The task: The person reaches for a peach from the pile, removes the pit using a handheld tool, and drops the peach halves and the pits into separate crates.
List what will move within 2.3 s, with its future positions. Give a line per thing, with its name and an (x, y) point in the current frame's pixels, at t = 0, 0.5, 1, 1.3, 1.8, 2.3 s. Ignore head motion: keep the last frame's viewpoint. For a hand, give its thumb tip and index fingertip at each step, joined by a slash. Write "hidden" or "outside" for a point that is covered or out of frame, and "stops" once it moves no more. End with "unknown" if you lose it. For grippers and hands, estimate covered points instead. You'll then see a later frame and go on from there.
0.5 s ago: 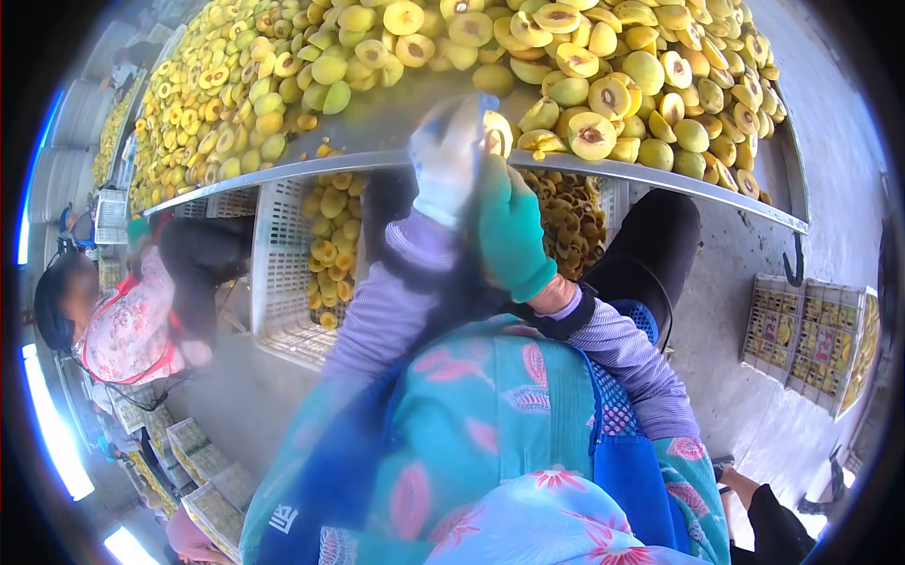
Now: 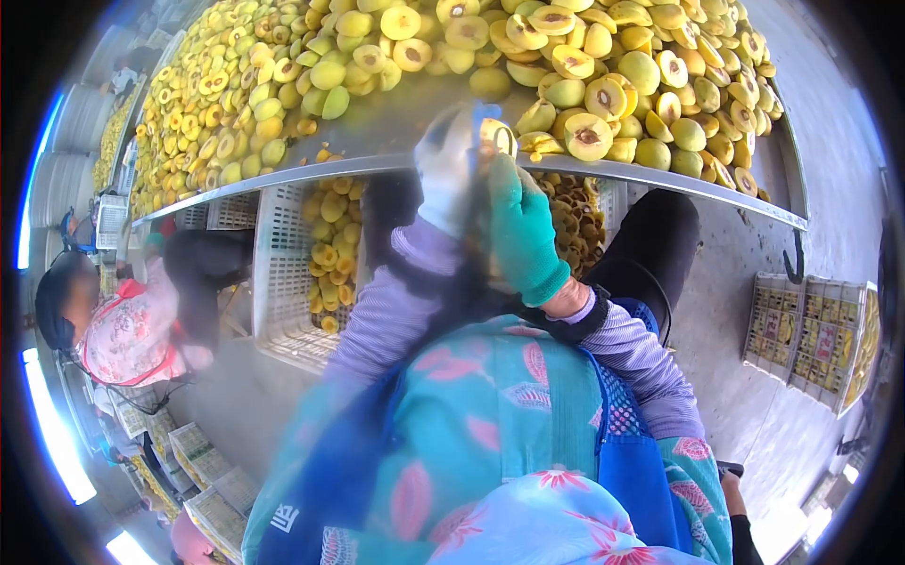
yellow peach half: (498, 137) (501, 145) (482, 153) hidden hidden hidden
pitting tool with wooden handle: (489, 201) (491, 206) (487, 221) (499, 243) (522, 196) (478, 197)
yellow peach half: hidden hidden hidden (498, 137) (469, 104) (483, 133)
left hand: (490, 140)/(486, 108) (504, 142)/(493, 110) (468, 128)/(488, 134) (362, 144)/(356, 143) (468, 116)/(471, 86) (492, 140)/(486, 113)
right hand: (483, 187)/(481, 174) (482, 202)/(485, 163) (485, 162)/(473, 199) (497, 192)/(483, 217) (525, 175)/(509, 173) (471, 194)/(465, 167)

